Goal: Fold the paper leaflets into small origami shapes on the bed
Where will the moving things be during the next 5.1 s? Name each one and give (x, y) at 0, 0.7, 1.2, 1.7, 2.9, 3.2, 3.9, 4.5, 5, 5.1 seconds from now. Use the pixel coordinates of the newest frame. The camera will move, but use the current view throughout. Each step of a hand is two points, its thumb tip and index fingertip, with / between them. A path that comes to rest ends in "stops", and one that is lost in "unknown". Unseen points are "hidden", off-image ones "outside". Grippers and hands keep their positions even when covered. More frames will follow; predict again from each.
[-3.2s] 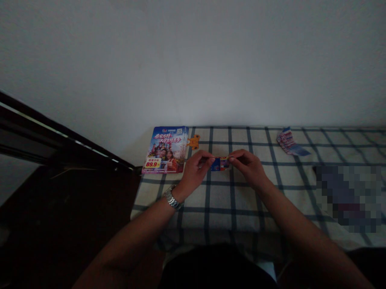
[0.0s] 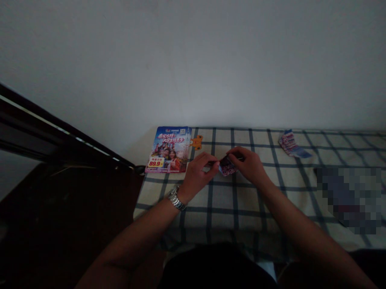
left hand: (218, 164)/(218, 164) (223, 170)/(223, 167) (216, 159)/(218, 157) (222, 165)/(221, 164) (220, 165)/(219, 165) (221, 165)/(219, 166) (218, 161)/(217, 155) (219, 161)/(218, 160) stops
right hand: (230, 156)/(227, 155) (230, 155)/(229, 155) (226, 161)/(224, 160) (226, 159)/(223, 160) (223, 162)/(225, 163) (223, 162)/(225, 164) (226, 161)/(228, 158) (227, 159)/(226, 161) stops

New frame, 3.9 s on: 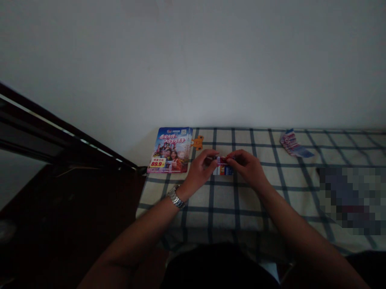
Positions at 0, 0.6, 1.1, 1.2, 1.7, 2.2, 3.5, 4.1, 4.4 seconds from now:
small folded colorful leaflet: (223, 166) (223, 168) (222, 168) (221, 168) (223, 167) (218, 172) (222, 157) (222, 156) (224, 153)
left hand: (219, 161)/(218, 155) (220, 161)/(219, 160) (218, 159)/(216, 160) (217, 159)/(216, 161) (221, 161)/(219, 162) (217, 161)/(215, 165) (217, 158)/(213, 160) (216, 156)/(213, 157) (217, 157)/(215, 160)
right hand: (227, 161)/(228, 158) (228, 159)/(227, 161) (228, 158)/(228, 160) (227, 159)/(227, 161) (227, 159)/(228, 164) (222, 166)/(222, 167) (230, 155)/(230, 157) stops

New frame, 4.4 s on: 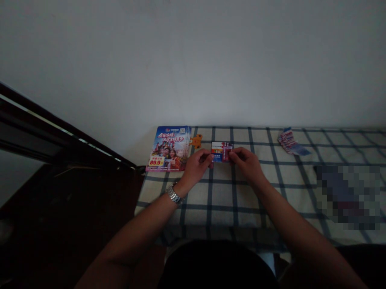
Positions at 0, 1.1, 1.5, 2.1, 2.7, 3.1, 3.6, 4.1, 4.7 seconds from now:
small folded colorful leaflet: (222, 152) (222, 159) (223, 161) (221, 163) (221, 163) (222, 166) stops
left hand: (215, 155)/(213, 158) (214, 160)/(216, 155) (220, 172)/(226, 162) (221, 173)/(226, 162) (220, 167)/(224, 164) (218, 168)/(216, 165) stops
right hand: (229, 153)/(230, 156) (230, 154)/(232, 155) (230, 157)/(229, 157) (228, 162)/(223, 163) (226, 168)/(221, 165) (227, 164)/(225, 166) (225, 162)/(222, 159) (224, 161)/(221, 159) (222, 162)/(218, 154)

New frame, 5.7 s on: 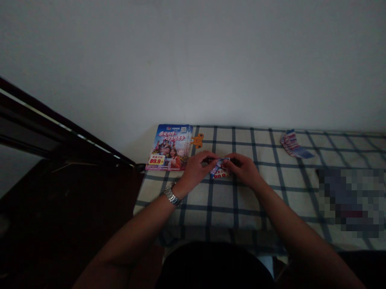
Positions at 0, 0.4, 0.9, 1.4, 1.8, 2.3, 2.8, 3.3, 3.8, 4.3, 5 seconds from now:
left hand: (217, 161)/(219, 159) (218, 159)/(217, 156) (216, 157)/(215, 158) (216, 157)/(215, 158) (214, 155)/(213, 155) (214, 154)/(212, 157) (217, 157)/(216, 156) (218, 158)/(215, 158) (215, 156)/(218, 156) (221, 164)/(219, 163) (220, 164)/(220, 157)

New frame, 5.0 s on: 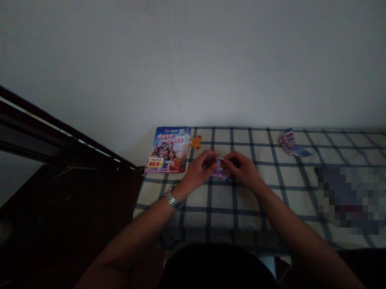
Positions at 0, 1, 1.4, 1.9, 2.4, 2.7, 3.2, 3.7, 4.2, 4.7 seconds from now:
right hand: (223, 162)/(224, 162) (226, 156)/(226, 159) (225, 157)/(226, 159) (224, 158)/(224, 159) (227, 156)/(227, 160) (227, 156)/(227, 160) (222, 161)/(222, 163) (223, 161)/(226, 165) (227, 157)/(230, 168) (220, 164)/(222, 167)

